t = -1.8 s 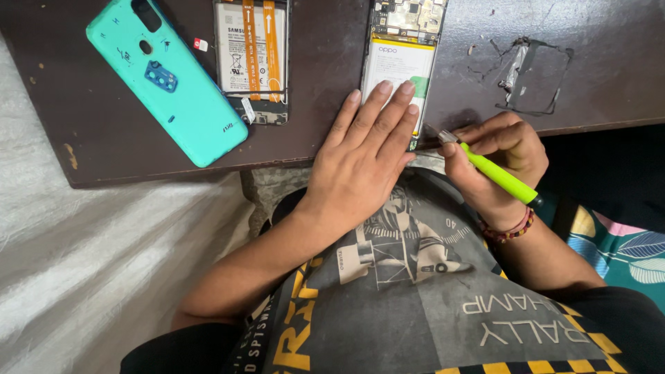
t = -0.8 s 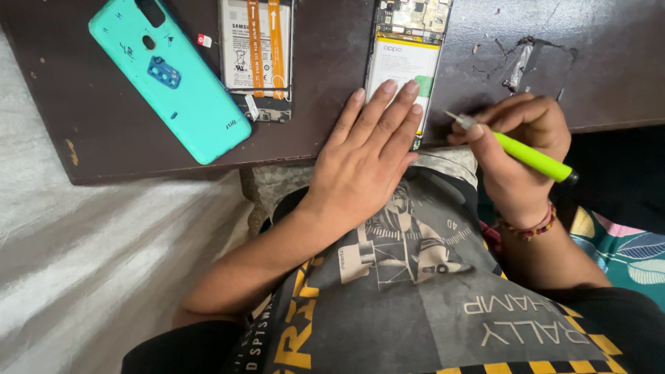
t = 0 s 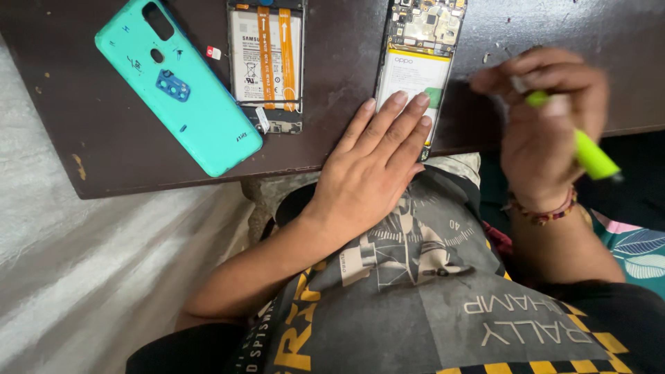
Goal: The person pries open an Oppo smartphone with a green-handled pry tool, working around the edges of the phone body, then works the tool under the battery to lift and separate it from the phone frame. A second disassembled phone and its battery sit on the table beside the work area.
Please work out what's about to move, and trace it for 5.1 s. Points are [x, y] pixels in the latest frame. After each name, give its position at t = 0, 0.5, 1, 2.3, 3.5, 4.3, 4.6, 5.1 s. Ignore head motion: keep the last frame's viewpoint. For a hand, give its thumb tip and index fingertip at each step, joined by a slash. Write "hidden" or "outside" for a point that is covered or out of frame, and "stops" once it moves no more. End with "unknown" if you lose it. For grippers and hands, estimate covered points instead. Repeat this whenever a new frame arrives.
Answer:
green-handled pry tool: [569, 133] [478, 86] [406, 80] [448, 77] [453, 102] [433, 98] [447, 64] [449, 66]
opened Oppo smartphone: [418, 73] [391, 81] [381, 83] [377, 87] [377, 97] [379, 98] [380, 104] [383, 105]
left hand: [421, 169]/[426, 119] [398, 174]/[398, 126] [390, 175]/[390, 128] [386, 179]/[384, 134] [385, 186]/[383, 142] [389, 186]/[385, 144] [388, 191]/[386, 150] [391, 191]/[389, 150]
right hand: [551, 104]/[535, 85] [451, 70]/[441, 61] [377, 83]/[368, 54] [411, 91]/[412, 69] [424, 110]/[417, 82] [405, 108]/[396, 78] [418, 91]/[403, 77] [411, 83]/[401, 71]

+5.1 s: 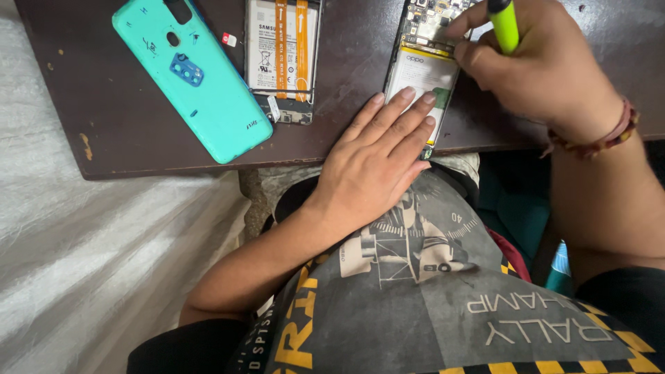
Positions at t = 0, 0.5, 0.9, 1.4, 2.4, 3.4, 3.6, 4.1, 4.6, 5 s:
green-handled pry tool: [506, 29] [483, 63] [500, 42] [498, 42] [545, 130] [520, 124] [509, 144] [556, 118] [618, 153] [558, 167]
opened Oppo smartphone: [427, 73] [431, 73] [430, 76] [427, 79] [460, 88] [456, 106] [456, 112] [457, 121] [459, 99] [459, 94]
left hand: [427, 168]/[430, 122] [430, 170]/[434, 123] [429, 173]/[434, 126] [430, 176]/[431, 128] [459, 187]/[463, 131] [448, 176]/[457, 157] [449, 178]/[456, 162] [447, 185]/[456, 166] [451, 164]/[458, 147] [451, 159]/[460, 141]
right hand: [462, 48]/[451, 36] [464, 88]/[437, 51] [465, 78]/[433, 51] [460, 73]/[433, 50] [505, 134]/[511, 84] [489, 105]/[499, 98] [488, 115]/[496, 113] [525, 101]/[522, 101] [598, 144]/[596, 124] [531, 148]/[559, 147]

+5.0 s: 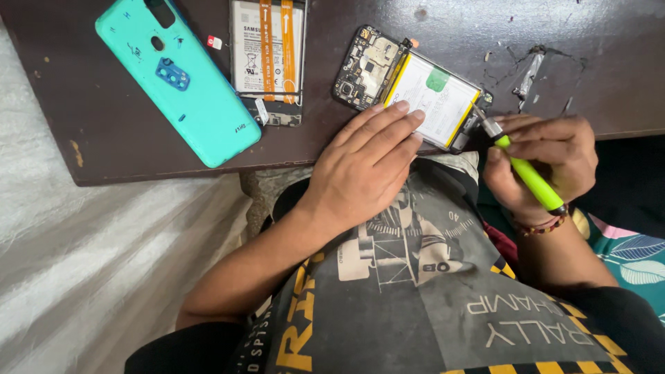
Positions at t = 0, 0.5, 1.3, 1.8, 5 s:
green-handled pry tool: [519, 163] [525, 154] [517, 157] [525, 143] [557, 128]
opened Oppo smartphone: [412, 88] [417, 87] [426, 92] [426, 89] [428, 86]
left hand: [408, 157]/[416, 138] [414, 154]/[421, 136] [425, 163]/[430, 150] [426, 158]/[431, 145] unknown
right hand: [492, 144]/[521, 142] [494, 136]/[519, 139] [493, 143]/[513, 152] [501, 125]/[524, 128] [525, 106]/[545, 112]

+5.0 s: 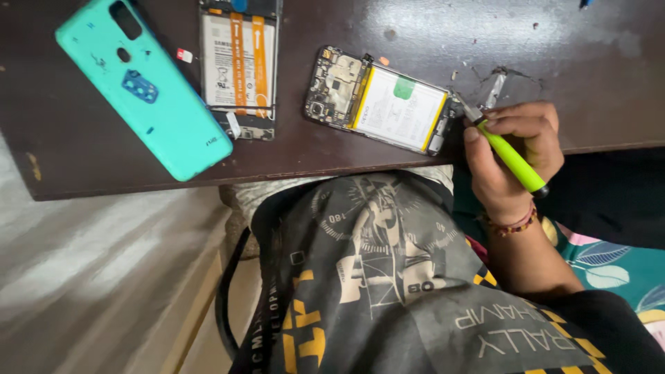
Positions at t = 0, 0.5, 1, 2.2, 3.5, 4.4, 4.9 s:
green-handled pry tool: [503, 149] [510, 150] [510, 166] [450, 165] [446, 167] [435, 168] [436, 164]
opened Oppo smartphone: [383, 101] [383, 101] [383, 101] [410, 119] [413, 120] [409, 119] [405, 117]
right hand: [473, 127]/[491, 133] [482, 128]/[506, 128] [483, 142]/[506, 144] [419, 144]/[444, 148] [417, 151]/[436, 153] [405, 153]/[423, 159] [407, 147]/[425, 153]

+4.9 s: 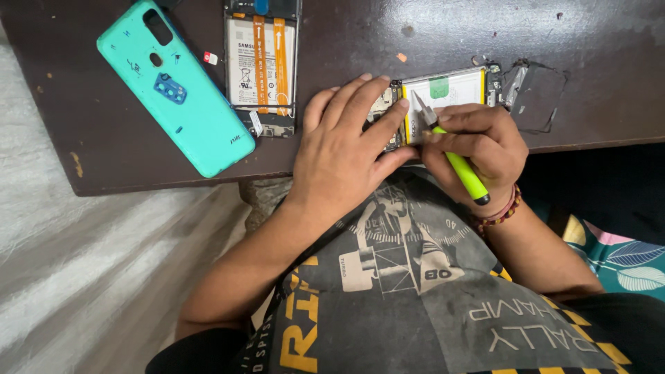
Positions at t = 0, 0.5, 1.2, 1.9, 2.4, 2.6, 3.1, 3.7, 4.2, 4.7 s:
green-handled pry tool: [453, 153] [461, 150] [481, 159] [490, 157] [497, 147] [493, 148] [483, 145] [470, 145] [465, 143] [497, 130]
right hand: [422, 136]/[441, 142] [430, 135]/[451, 135] [447, 141]/[466, 140] [456, 130]/[475, 130] [464, 123]/[483, 127] [464, 124]/[482, 129] [456, 125]/[475, 130] [448, 119]/[458, 127] [445, 119]/[448, 122] [466, 110]/[478, 111]

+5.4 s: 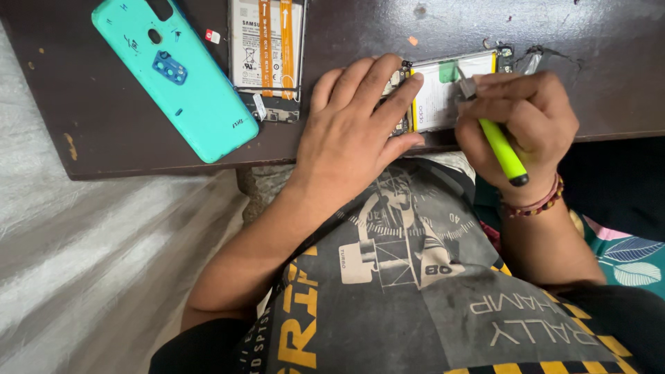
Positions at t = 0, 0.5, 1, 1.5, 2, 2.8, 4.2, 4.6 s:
green-handled pry tool: [492, 131] [472, 136] [458, 136] [497, 113] [487, 123] [455, 137] [496, 118] [507, 135]
right hand: [462, 108]/[474, 108] [446, 117]/[456, 120] [435, 107]/[442, 118] [460, 93]/[473, 95] [454, 99]/[467, 99] [428, 109]/[436, 112] [461, 88]/[476, 95] [473, 102]/[491, 107]

